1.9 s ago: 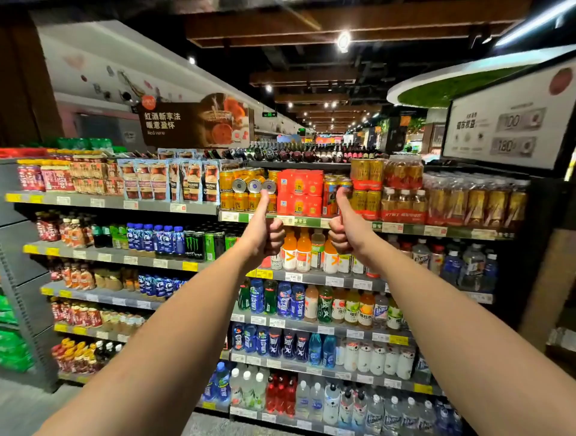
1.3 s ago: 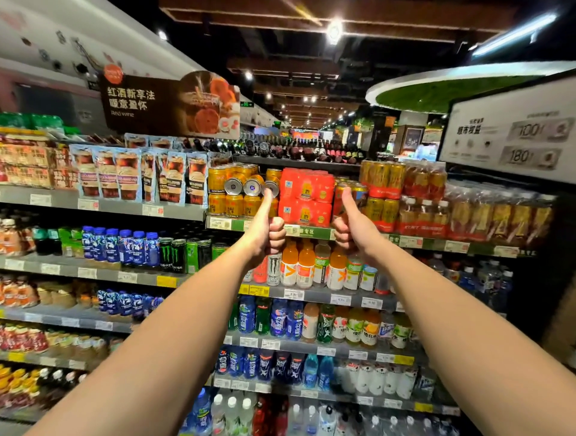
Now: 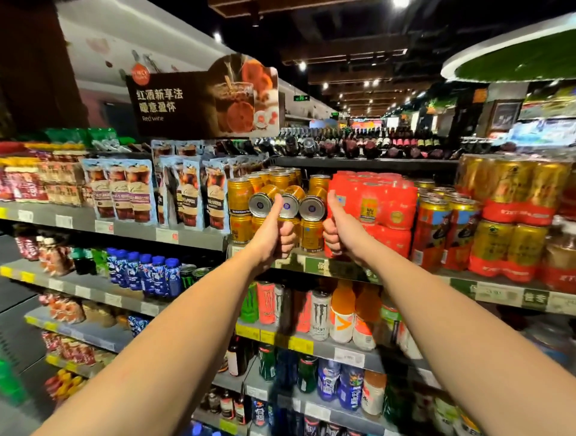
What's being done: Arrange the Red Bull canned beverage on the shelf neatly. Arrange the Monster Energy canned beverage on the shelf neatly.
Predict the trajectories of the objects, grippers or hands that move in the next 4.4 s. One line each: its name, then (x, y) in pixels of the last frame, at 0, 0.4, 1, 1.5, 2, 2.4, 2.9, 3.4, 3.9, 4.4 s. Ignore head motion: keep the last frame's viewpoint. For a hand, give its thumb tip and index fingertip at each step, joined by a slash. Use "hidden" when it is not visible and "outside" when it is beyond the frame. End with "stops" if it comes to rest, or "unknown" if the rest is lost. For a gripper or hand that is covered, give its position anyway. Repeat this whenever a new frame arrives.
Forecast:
left hand: (280, 195)/(278, 233) (267, 189)/(260, 222) (258, 188)/(259, 197) (245, 269)/(244, 275) (225, 295)/(219, 291) (217, 293)/(210, 284) (214, 292)/(210, 282) (214, 275)/(211, 260) (220, 283)/(216, 270) (221, 289)/(214, 270)
right hand: (327, 190)/(338, 227) (305, 187)/(314, 222) (277, 190)/(281, 207) (264, 269)/(272, 281) (234, 291)/(246, 288) (222, 289)/(234, 280) (219, 276)/(232, 273) (218, 281)/(241, 276) (217, 284)/(239, 279) (215, 290)/(238, 276)

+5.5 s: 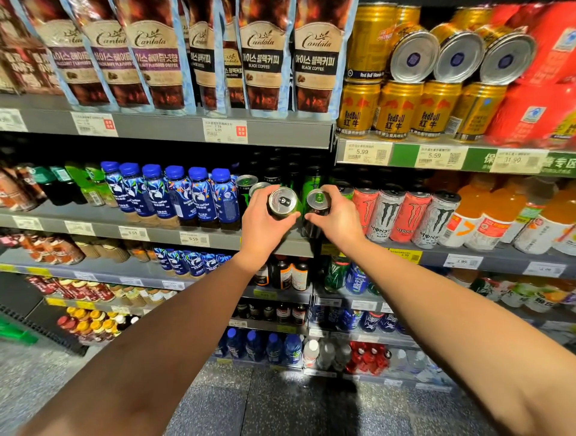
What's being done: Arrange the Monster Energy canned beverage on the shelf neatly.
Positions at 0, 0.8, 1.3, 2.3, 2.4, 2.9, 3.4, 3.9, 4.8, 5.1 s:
green Monster can: (283, 207) (288, 206) (270, 216) (279, 220) (286, 220) (314, 207) (322, 201) (319, 201) (311, 206) (312, 206)
black Monster can: (315, 211) (323, 208) (317, 209) (296, 196) (296, 187) (296, 187) (296, 187) (296, 187) (294, 203) (291, 203)
left hand: (299, 213)/(280, 190) (297, 214)/(283, 189) (272, 215)/(254, 195) (286, 217)/(268, 200) (296, 218)/(278, 199) (327, 204)/(301, 185) (334, 192)/(308, 178) (330, 195)/(306, 181) (302, 194)/(288, 186) (298, 195)/(284, 181)
right hand: (306, 215)/(322, 189) (314, 209)/(333, 187) (309, 206)/(327, 184) (291, 205)/(308, 185) (301, 207)/(312, 191) (353, 210)/(351, 206) (362, 205)/(383, 186) (360, 201)/(373, 182) (302, 197)/(314, 182) (305, 198)/(318, 174)

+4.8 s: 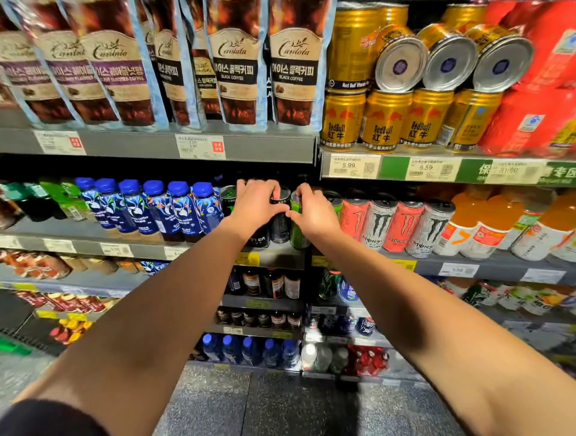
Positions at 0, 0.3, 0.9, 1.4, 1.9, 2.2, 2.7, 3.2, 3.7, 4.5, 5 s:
pink Monster can: (353, 218) (353, 218) (353, 218) (353, 218) (359, 219) (361, 223) (358, 229) (336, 234) (325, 247) (343, 244) (374, 223)
white Monster can: (378, 223) (378, 223) (378, 223) (378, 223) (379, 220) (383, 224) (382, 231) (370, 223) (354, 221) (369, 219) (406, 230)
left hand: (289, 206)/(274, 198) (285, 208)/(269, 194) (321, 233)/(320, 215) (365, 227)/(344, 196) (367, 229)/(353, 213) (369, 236)/(354, 221) (371, 240)/(356, 218) (334, 232)/(314, 219) (325, 245)/(308, 228) (342, 242)/(326, 226) (376, 217)/(349, 208)
right hand: (289, 210)/(301, 193) (292, 210)/(306, 184) (334, 229)/(347, 210) (373, 227)/(401, 200) (372, 229)/(389, 215) (376, 231)/(397, 205) (374, 241)/(386, 221) (363, 230)/(376, 213) (349, 223)/(361, 208) (364, 220)/(375, 205) (401, 231)/(418, 214)

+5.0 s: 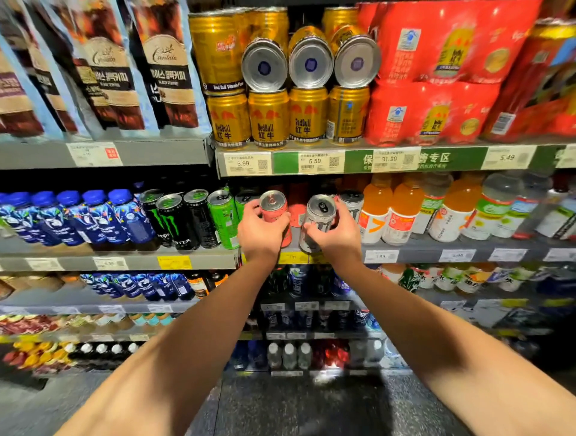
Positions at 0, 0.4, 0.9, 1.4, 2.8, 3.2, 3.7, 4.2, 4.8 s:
white Monster can: (318, 222) (324, 225) (330, 228) (351, 233) (332, 215) (326, 212) (326, 209) (325, 210) (324, 214)
pink Monster can: (324, 209) (324, 209) (324, 209) (324, 209) (301, 212) stops
left hand: (287, 211)/(263, 205) (290, 206)/(269, 202) (291, 208)/(266, 204) (332, 215)/(313, 203) (314, 217)/(289, 204) (312, 217)/(286, 207) (310, 215)/(286, 206) (312, 215)/(287, 205) (309, 219)/(286, 208)
right hand: (308, 222)/(323, 205) (313, 228)/(330, 206) (319, 230)/(336, 214) (341, 237)/(359, 221) (322, 221)/(341, 202) (315, 217)/(338, 204) (316, 209)/(340, 193) (318, 215)/(338, 197) (316, 217)/(338, 201)

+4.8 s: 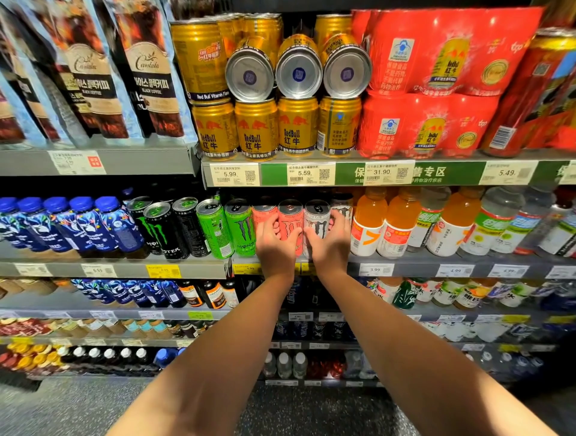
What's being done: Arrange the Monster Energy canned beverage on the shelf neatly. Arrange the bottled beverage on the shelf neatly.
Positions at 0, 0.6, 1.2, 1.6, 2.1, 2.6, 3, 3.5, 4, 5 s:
clear bottle with green label: (427, 218) (427, 218) (427, 218) (427, 218) (427, 218) (426, 213) (425, 212) (425, 209) (430, 215) (473, 231)
left hand: (301, 230)/(278, 218) (295, 233)/(280, 223) (326, 246)/(313, 236) (388, 252)/(375, 238) (428, 233)/(396, 216) (427, 228)/(396, 205) (421, 230)/(396, 204) (420, 227)/(385, 203) (429, 236)/(399, 214) (426, 226)/(386, 206)
right hand: (307, 229)/(331, 212) (310, 237)/(327, 226) (341, 242)/(352, 237) (395, 238)/(406, 233) (431, 229)/(452, 205) (427, 226)/(442, 199) (427, 221)/(441, 199) (423, 218)/(438, 212) (427, 226)/(447, 201) (466, 234)/(497, 211)

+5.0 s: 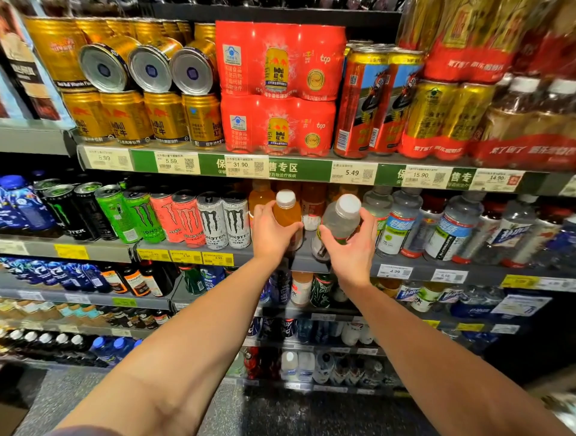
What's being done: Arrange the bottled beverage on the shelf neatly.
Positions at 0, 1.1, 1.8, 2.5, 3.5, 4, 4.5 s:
clear bottle with green label: (337, 227) (389, 242) (361, 227) (344, 214) stops
orange drink bottle: hidden (342, 219) (320, 218) (314, 216) (317, 219) stops
left hand: (303, 221)/(273, 201) (360, 225)/(339, 215) (339, 228)/(313, 214) (330, 225)/(302, 208) (319, 234)/(305, 225) (351, 244)/(342, 231) (417, 241)/(401, 218)
right hand: (322, 227)/(353, 208) (383, 236)/(413, 226) (350, 226)/(379, 209) (336, 216)/(364, 197) (348, 229)/(350, 223) (365, 246)/(380, 238) (418, 232)/(441, 214)

